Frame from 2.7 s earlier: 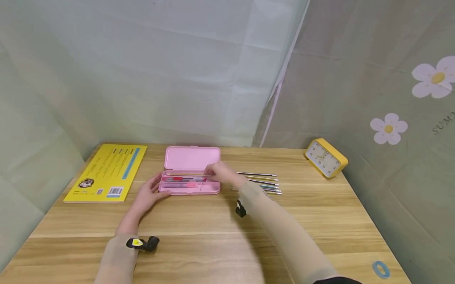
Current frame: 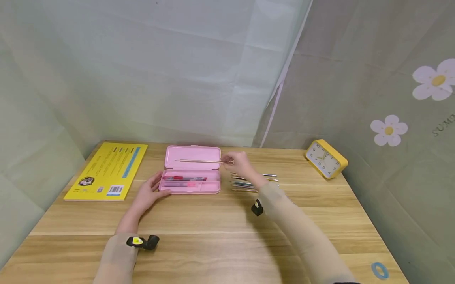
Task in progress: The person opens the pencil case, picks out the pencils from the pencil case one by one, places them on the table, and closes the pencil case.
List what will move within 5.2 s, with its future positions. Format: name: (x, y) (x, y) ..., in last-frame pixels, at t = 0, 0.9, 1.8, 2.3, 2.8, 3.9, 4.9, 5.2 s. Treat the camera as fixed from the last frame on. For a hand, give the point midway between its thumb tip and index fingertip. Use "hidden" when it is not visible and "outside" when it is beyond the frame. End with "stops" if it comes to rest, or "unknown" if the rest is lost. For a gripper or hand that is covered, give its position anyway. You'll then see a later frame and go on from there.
yellow striped pencil: (206, 162) (246, 179) (254, 191) (254, 194) stops
right hand: (215, 163) (254, 180) (266, 191) (266, 194) (267, 197) (267, 198) (233, 160) (223, 155)

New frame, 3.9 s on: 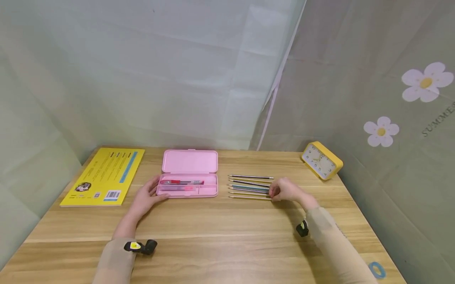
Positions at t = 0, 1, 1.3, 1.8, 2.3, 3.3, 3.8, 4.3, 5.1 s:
right hand: (265, 200) (231, 163) (220, 158) (212, 159) (209, 160) (202, 159) (202, 174) (203, 180) (203, 182)

